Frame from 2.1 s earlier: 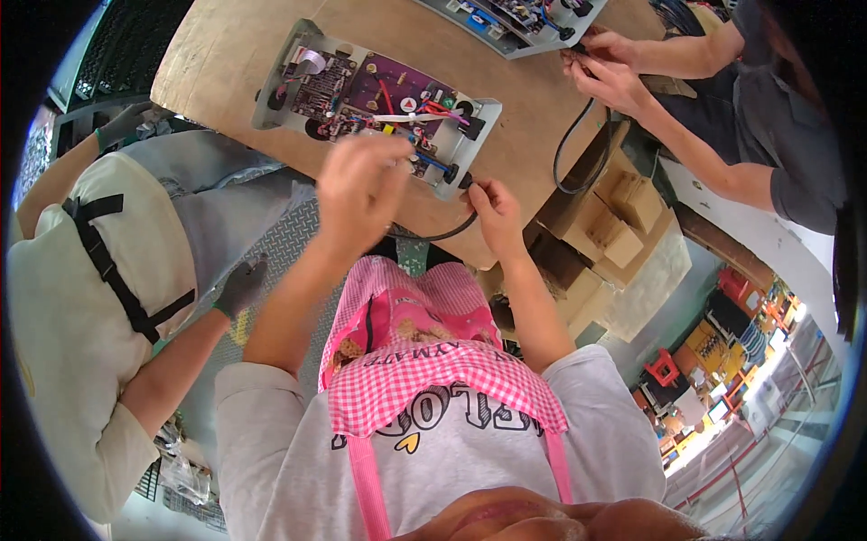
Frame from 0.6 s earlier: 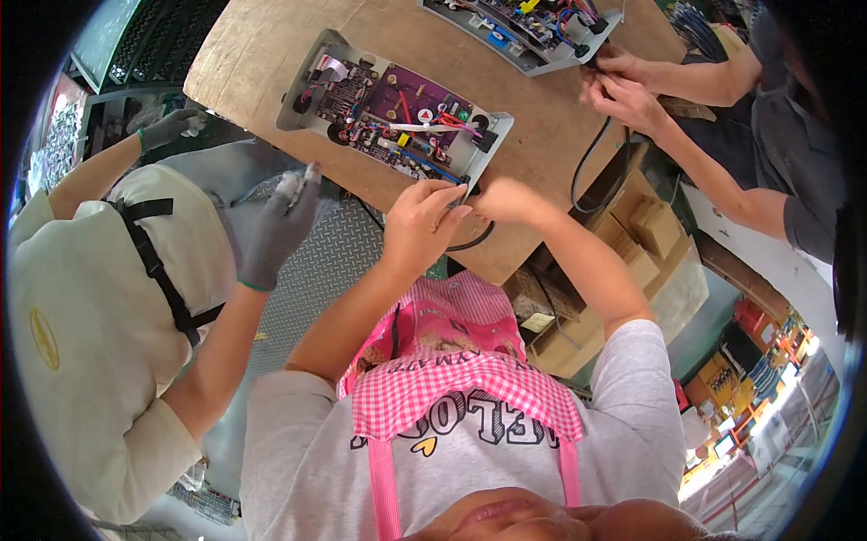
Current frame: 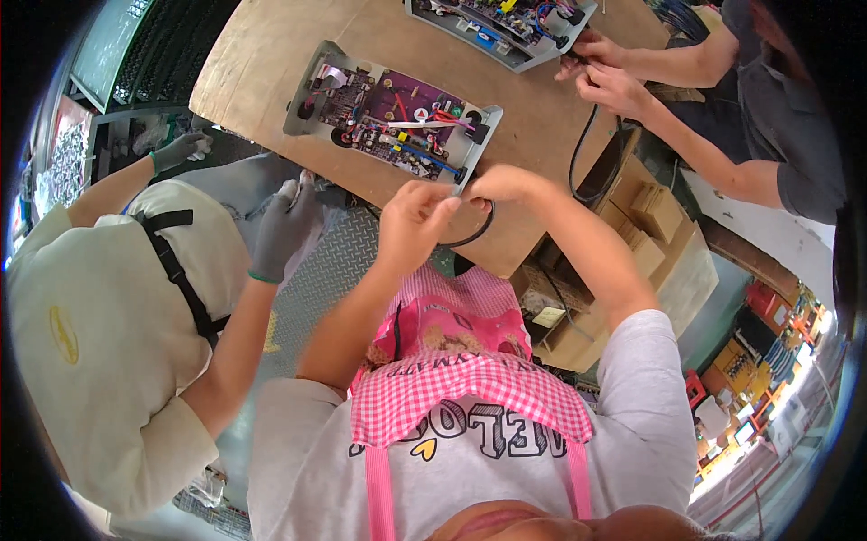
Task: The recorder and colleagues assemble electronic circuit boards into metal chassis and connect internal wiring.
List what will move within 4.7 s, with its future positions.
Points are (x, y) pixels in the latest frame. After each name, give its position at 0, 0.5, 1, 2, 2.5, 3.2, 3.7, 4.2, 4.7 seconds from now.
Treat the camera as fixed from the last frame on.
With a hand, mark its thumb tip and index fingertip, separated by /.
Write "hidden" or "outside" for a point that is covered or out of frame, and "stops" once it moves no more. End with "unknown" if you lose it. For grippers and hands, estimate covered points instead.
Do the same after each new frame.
black power cable with gland: (473, 237) (472, 237) (470, 241) (453, 243) (455, 241) stops
left hand: (449, 198)/(446, 190) (450, 200)/(452, 190) (436, 165)/(442, 149) (439, 172)/(435, 166) stops
right hand: (459, 200)/(468, 206) (458, 193)/(466, 204) (467, 176)/(459, 186) (464, 197)/(476, 188) (467, 194)/(473, 183) (467, 193)/(466, 184) (464, 188)/(463, 187) (468, 183)/(470, 174) (468, 189)/(466, 183)

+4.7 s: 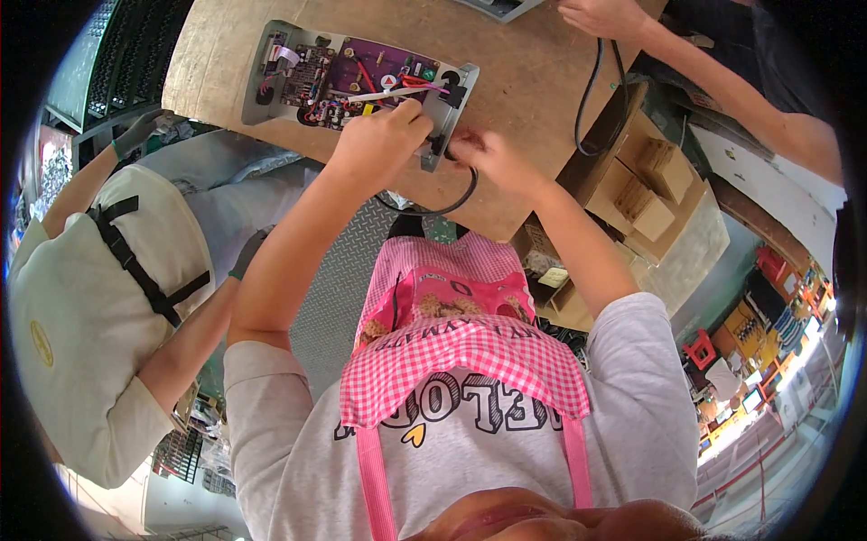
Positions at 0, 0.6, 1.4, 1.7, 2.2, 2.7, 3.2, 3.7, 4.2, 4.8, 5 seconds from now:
black power cable with gland: (447, 210) (444, 208) (442, 207) (440, 207) (439, 209) (439, 216) (460, 221) (459, 217) (415, 209) (413, 203) (421, 201)
left hand: (419, 141)/(416, 134) (412, 142)/(413, 133) (400, 139)/(403, 126) (395, 136)/(399, 123) (368, 136)/(363, 124) (373, 114)/(365, 101) (369, 103)/(368, 96) (394, 83)/(387, 75) (414, 116)/(396, 56) (417, 117)/(419, 67) (417, 115)/(426, 87)
right hand: (452, 155)/(451, 148) (450, 155)/(459, 140) (453, 156)/(454, 146) (453, 160)/(463, 138) (449, 161)/(457, 141) (468, 158)/(471, 143) (499, 168)/(495, 155) (509, 149)/(508, 139) (392, 114)/(401, 98) (427, 92)/(428, 79) (432, 91)/(435, 77)

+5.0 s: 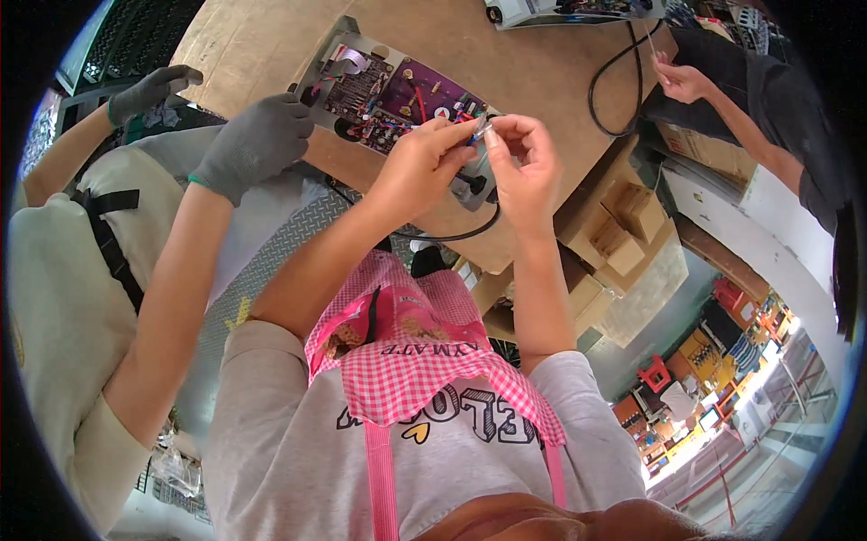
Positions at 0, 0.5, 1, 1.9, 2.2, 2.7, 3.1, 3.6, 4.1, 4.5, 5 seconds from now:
left hand: (466, 151)/(477, 126) (466, 136)/(477, 134) (455, 126)/(471, 133) (464, 148)/(470, 140) (462, 148)/(466, 140) (471, 145)/(475, 136) (471, 144)/(477, 137) (474, 146)/(480, 138) (474, 145)/(478, 139) (479, 147)/(485, 137) (462, 142)/(469, 132)
right hand: (493, 135)/(497, 122) (513, 131)/(505, 131) (517, 139)/(508, 138) (528, 147)/(529, 140) (512, 146)/(535, 135) (515, 146)/(534, 127) (516, 145)/(532, 127) (515, 147)/(533, 128) (512, 145)/(531, 128) stops

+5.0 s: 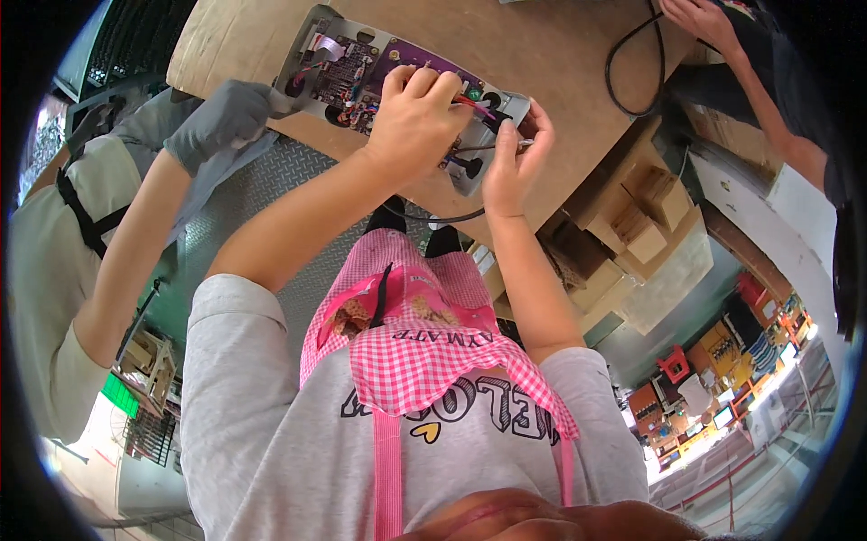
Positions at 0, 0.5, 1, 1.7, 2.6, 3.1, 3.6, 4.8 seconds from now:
left hand: (458, 123)/(464, 112) (467, 121)/(472, 112) (463, 124)/(470, 114) (483, 145)/(488, 132) (466, 125)/(471, 113) (457, 120)/(464, 110) (455, 122)/(468, 110) (465, 122)/(472, 108)
right hand: (508, 124)/(531, 103) (507, 124)/(528, 104) (509, 126)/(533, 104) (537, 138)/(531, 129) (521, 123)/(522, 122) (505, 114)/(532, 90) (504, 114)/(526, 91) (503, 114)/(524, 88)

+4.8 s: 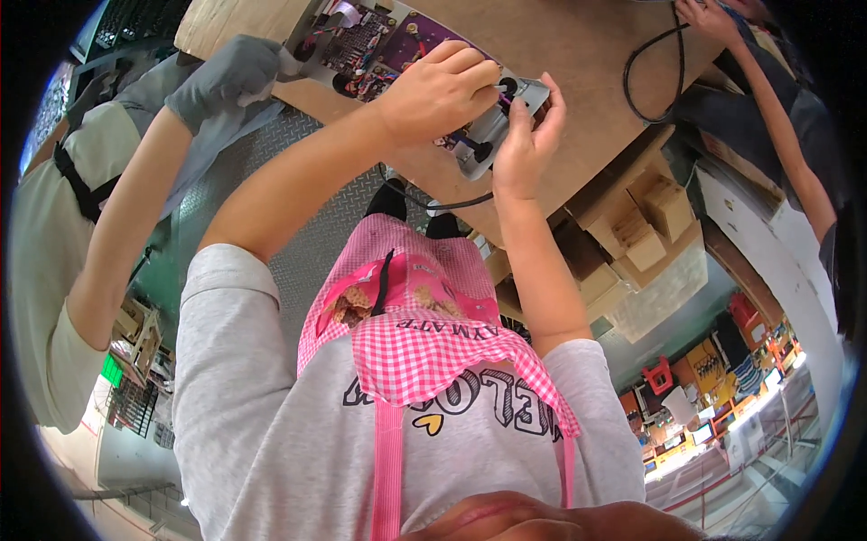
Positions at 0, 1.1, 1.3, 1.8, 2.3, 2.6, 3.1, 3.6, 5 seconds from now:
left hand: (480, 105)/(488, 92) (469, 99)/(482, 87) (466, 97)/(479, 86) (479, 106)/(494, 95) (470, 96)/(484, 89) (468, 95)/(482, 88) (479, 101)/(492, 92) (449, 138)/(461, 128) (450, 150)/(468, 136)
right hand: (519, 101)/(543, 78) (511, 100)/(536, 78) (510, 98)/(536, 76) (515, 98)/(537, 76) (512, 96)/(538, 76) (508, 98)/(537, 77) (514, 95)/(540, 76) (509, 160)/(515, 140) (483, 174)/(498, 155)

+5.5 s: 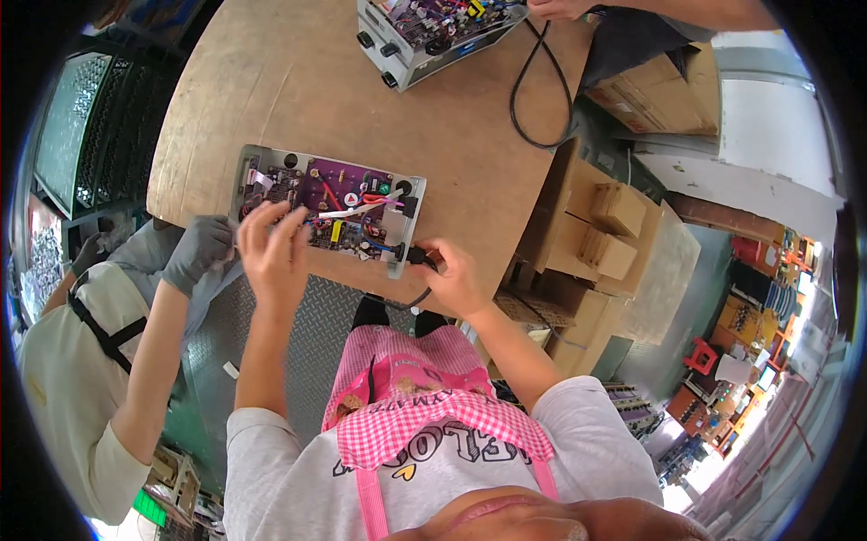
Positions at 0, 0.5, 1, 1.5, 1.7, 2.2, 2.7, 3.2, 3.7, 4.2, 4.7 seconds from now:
left hand: (299, 231)/(299, 211) (405, 294)/(402, 273) (395, 280)/(394, 260) (393, 265)/(397, 256) (396, 258)/(398, 253) (395, 256)/(396, 250) (396, 255)/(397, 249) (398, 250)/(399, 248) (399, 249)/(400, 247) (397, 249)/(397, 247) (392, 251)/(395, 245)
right hand: (415, 270)/(421, 248) (415, 274)/(423, 254) (418, 270)/(427, 250) (419, 271)/(427, 250) (419, 269)/(427, 250) (419, 268)/(424, 252) (423, 258)/(423, 255) (427, 245)/(424, 250) (427, 247)/(423, 250) (421, 246)/(418, 254) (419, 233)/(418, 239)

